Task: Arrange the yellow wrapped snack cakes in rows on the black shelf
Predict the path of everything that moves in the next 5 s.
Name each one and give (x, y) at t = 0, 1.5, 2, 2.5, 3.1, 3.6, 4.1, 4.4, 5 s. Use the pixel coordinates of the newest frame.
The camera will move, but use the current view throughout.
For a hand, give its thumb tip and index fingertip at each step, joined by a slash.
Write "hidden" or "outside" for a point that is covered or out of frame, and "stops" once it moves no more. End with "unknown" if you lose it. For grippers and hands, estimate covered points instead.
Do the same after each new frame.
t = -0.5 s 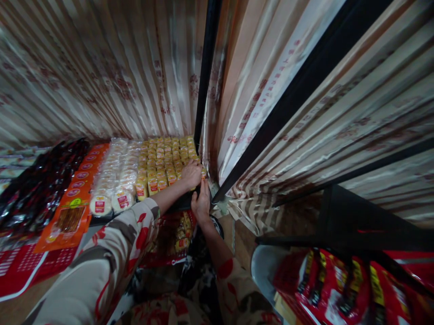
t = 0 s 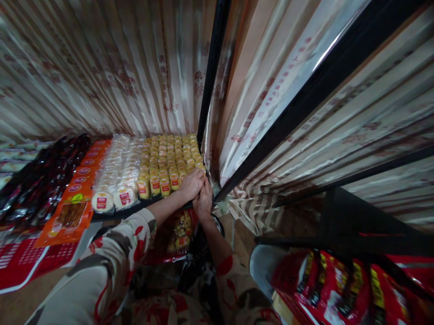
yellow wrapped snack cake: hidden hidden hidden (154, 233) (164, 218) (169, 214) (180, 193) (184, 178) (188, 165)
right hand: (198, 192)/(201, 180) (169, 243)/(163, 241) (169, 234)/(164, 232) (167, 231)/(163, 221) (171, 212)/(170, 209) (176, 205)/(174, 204) (187, 193)/(187, 192) (201, 181)/(206, 172) (204, 174)/(207, 167)

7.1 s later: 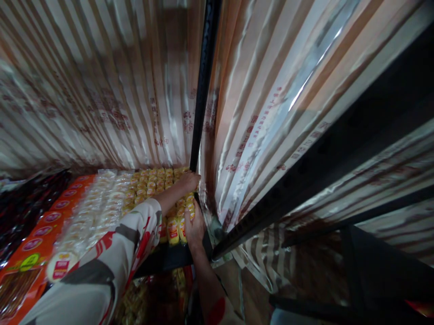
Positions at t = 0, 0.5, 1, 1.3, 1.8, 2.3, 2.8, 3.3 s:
left hand: (194, 184)/(198, 182) (195, 183)/(197, 175) (182, 223)/(182, 207) (180, 222)/(179, 208) (180, 222)/(179, 206) (179, 222)/(178, 206) (180, 222)/(178, 207) (180, 217)/(180, 205)
right hand: (189, 210)/(193, 200) (197, 203)/(198, 197) (193, 198)/(193, 193) (190, 198)/(190, 192) (194, 187)/(188, 188) (190, 188)/(186, 188) stops

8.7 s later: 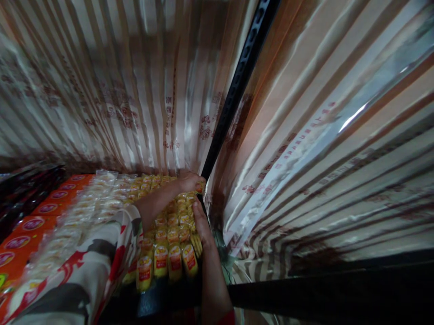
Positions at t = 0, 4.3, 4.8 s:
left hand: (198, 186)/(203, 185) (194, 205)/(201, 206) (190, 209)/(200, 209)

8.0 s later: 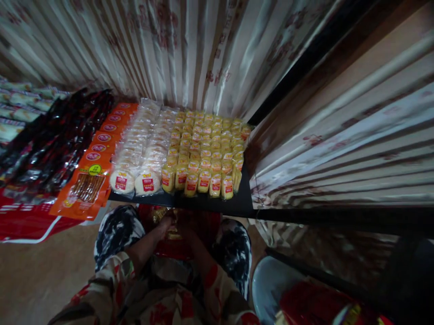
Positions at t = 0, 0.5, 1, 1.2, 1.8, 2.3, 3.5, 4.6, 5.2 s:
yellow wrapped snack cake: hidden hidden (179, 227) (182, 224) (188, 230) (214, 195) (251, 136) hidden (247, 139)

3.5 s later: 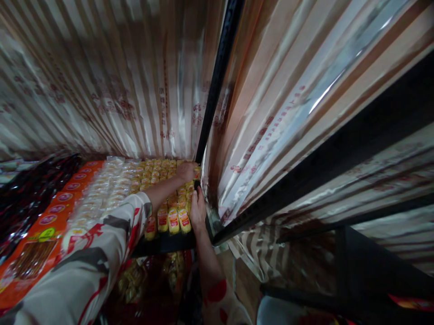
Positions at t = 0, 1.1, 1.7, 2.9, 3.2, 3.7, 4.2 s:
left hand: (195, 172)/(198, 168) (195, 170)/(198, 169) (198, 196)/(205, 194) (148, 273)/(150, 272) unknown
right hand: (196, 193)/(198, 187) (200, 196)/(196, 191) (200, 212)/(199, 203) (158, 269)/(156, 267) unknown

